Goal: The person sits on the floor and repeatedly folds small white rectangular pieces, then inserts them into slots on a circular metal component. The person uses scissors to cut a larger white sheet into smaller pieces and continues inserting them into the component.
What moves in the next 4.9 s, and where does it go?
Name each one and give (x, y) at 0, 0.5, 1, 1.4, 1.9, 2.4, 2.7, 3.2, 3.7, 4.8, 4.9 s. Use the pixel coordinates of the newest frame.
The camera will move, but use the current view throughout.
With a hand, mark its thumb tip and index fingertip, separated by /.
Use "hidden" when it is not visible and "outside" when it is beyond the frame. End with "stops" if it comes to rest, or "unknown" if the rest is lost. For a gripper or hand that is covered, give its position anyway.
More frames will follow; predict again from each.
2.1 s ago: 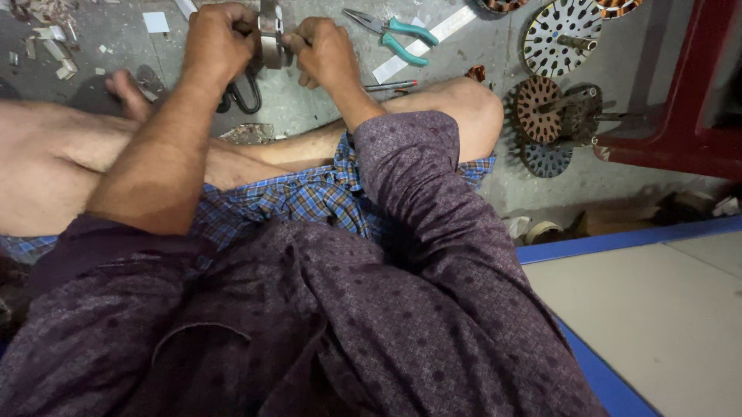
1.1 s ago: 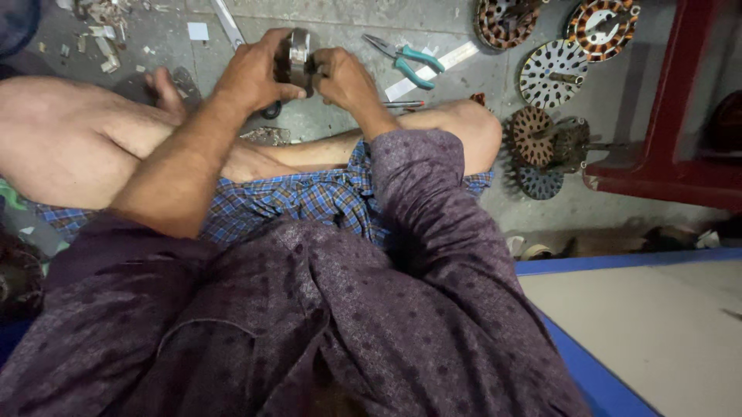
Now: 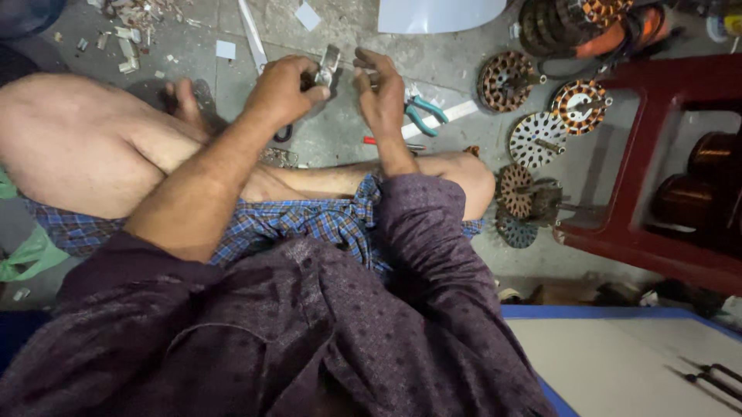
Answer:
round metal stator: (328, 67) (331, 70) (332, 94) stops
small white rectangular piece: (307, 15) (304, 8) (324, 24) (353, 100) (325, 193) (344, 229) (348, 238) (340, 263) (340, 271) (352, 268) (355, 271)
left hand: (325, 94)/(313, 75) (327, 101)/(313, 75) (301, 84)/(300, 69) (348, 90)/(343, 102) (322, 193)/(331, 162) (332, 223)/(335, 213) (338, 239)/(341, 228) (332, 264)/(335, 255) (330, 269)/(331, 260) (347, 266)/(346, 257) (350, 270)/(351, 259)
right hand: (356, 72)/(357, 49) (310, 29)/outside (326, 33)/(326, 12) (372, 111)/(373, 107) (338, 200)/(339, 171) (356, 231)/(358, 223) (353, 243)/(358, 232) (349, 256)/(353, 245) (347, 264)/(355, 251) (361, 262)/(368, 251) (367, 263)/(374, 252)

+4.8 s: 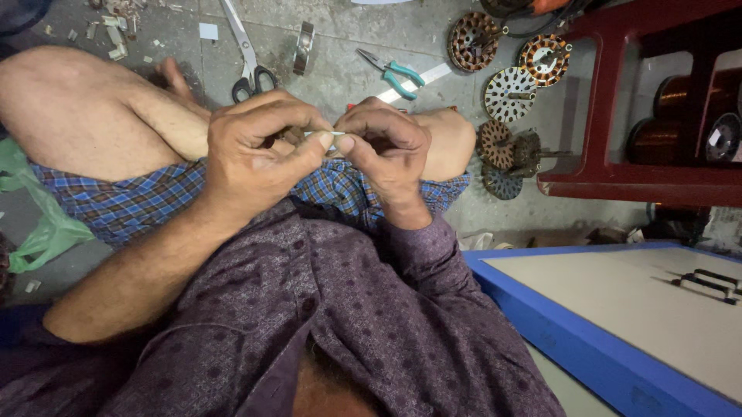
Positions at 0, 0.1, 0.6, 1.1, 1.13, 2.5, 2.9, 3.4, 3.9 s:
small white rectangular piece: (329, 136) (333, 137) (344, 134) (347, 141) (347, 141) (347, 134) (335, 131) (337, 138) (337, 132)

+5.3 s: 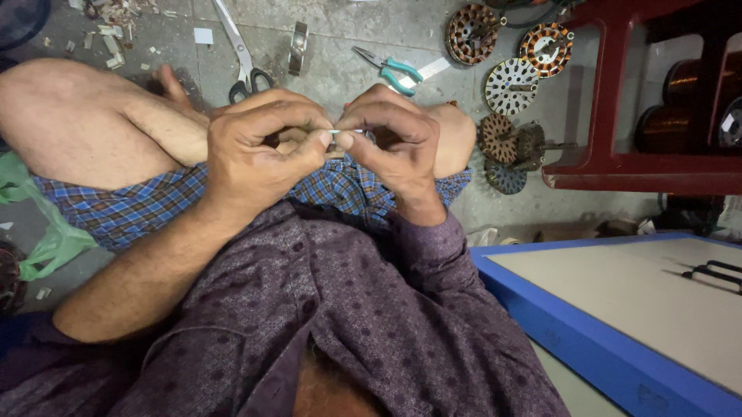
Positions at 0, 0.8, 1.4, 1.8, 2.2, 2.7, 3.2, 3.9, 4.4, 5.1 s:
round metal stator: (298, 49) (298, 49) (298, 49) (282, 32) (289, 42) stops
small white rectangular piece: (340, 132) (331, 110) (326, 55) (328, 50) (330, 49) (331, 51) (332, 50) (333, 54) (332, 57) (330, 67)
teal-handled pliers: (387, 67) (387, 67) (369, 49) (363, 53) (356, 60) (356, 53) (354, 53) (357, 50) (378, 42) (382, 58)
left hand: (325, 132)/(325, 127) (312, 106)/(311, 95) (327, 85)/(323, 83) (326, 85)/(327, 69) (329, 80)/(329, 70) (328, 78)/(328, 67) (328, 72)/(329, 62) (325, 75)/(330, 65) (319, 91)/(336, 84) (307, 128)/(308, 115)
right hand: (340, 136)/(344, 124) (353, 109)/(354, 98) (372, 69)/(371, 45) (361, 70)/(350, 47) (353, 72)/(347, 63) (357, 66)/(351, 56) (354, 69)/(349, 61) (359, 65)/(354, 57) (354, 55)/(356, 42) (335, 90)/(340, 76)

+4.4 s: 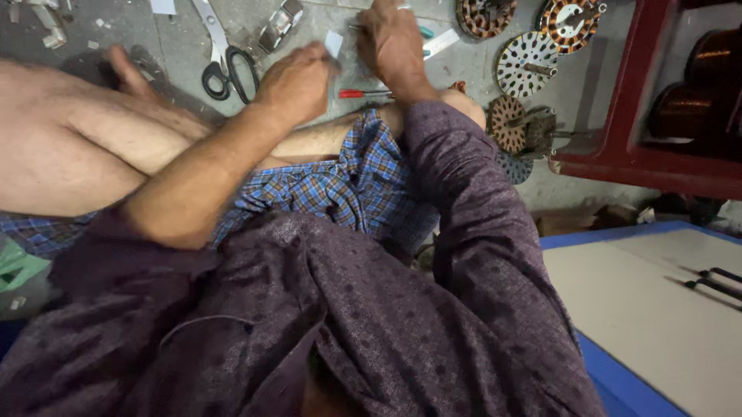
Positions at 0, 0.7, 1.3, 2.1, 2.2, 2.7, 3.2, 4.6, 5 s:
small white rectangular piece: (334, 43) (331, 54) (311, 81) (305, 211) (306, 217) (309, 232) (305, 230) (328, 231) (340, 229)
teal-handled pliers: (388, 34) (396, 60) stops
left hand: (319, 83)/(338, 74) (306, 137)/(307, 119) (286, 133)/(270, 88) (300, 185)/(303, 168) (304, 191)/(307, 177) (310, 205)/(309, 193) (316, 198)/(307, 187) (322, 201)/(323, 180) (328, 199)/(328, 183)
right hand: (358, 36)/(360, 20) (336, 76)/(342, 60) (328, 76)/(323, 68) (324, 191)/(325, 173) (327, 190)/(327, 174) (334, 194)/(337, 180) (330, 191)/(337, 176) (341, 193)/(345, 176) (344, 187)/(350, 170)

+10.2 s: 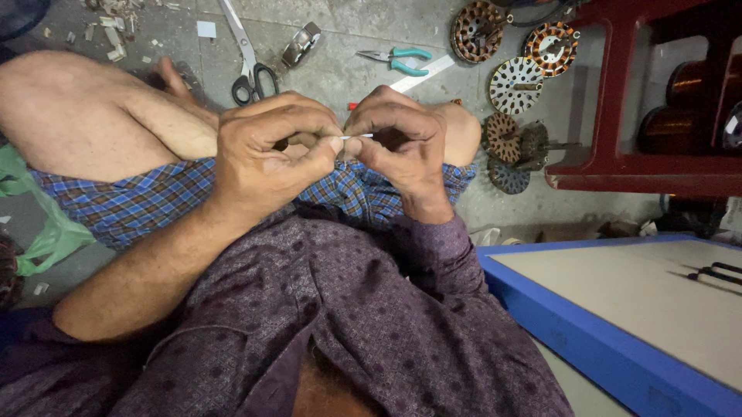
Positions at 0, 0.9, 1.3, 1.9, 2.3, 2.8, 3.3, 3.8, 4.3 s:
small white rectangular piece: (354, 137) (344, 73) (328, 50) stops
teal-handled pliers: (392, 58) (390, 52) (373, 51) (355, 63) (354, 52) (352, 50) (354, 55) (349, 53) (350, 62)
left hand: (333, 139)/(332, 134) (337, 84)/(332, 82) (328, 80)/(322, 77) (328, 79)/(330, 68) (325, 78)/(326, 71) (322, 70)/(322, 65) stops
right hand: (347, 145)/(351, 130) (377, 64)/(383, 44) (382, 56)/(378, 41) (352, 66)/(359, 64) (354, 58)/(350, 51) (350, 54)/(349, 47) (353, 60)/(353, 53) (349, 55)/(346, 48) (347, 67)/(342, 58)

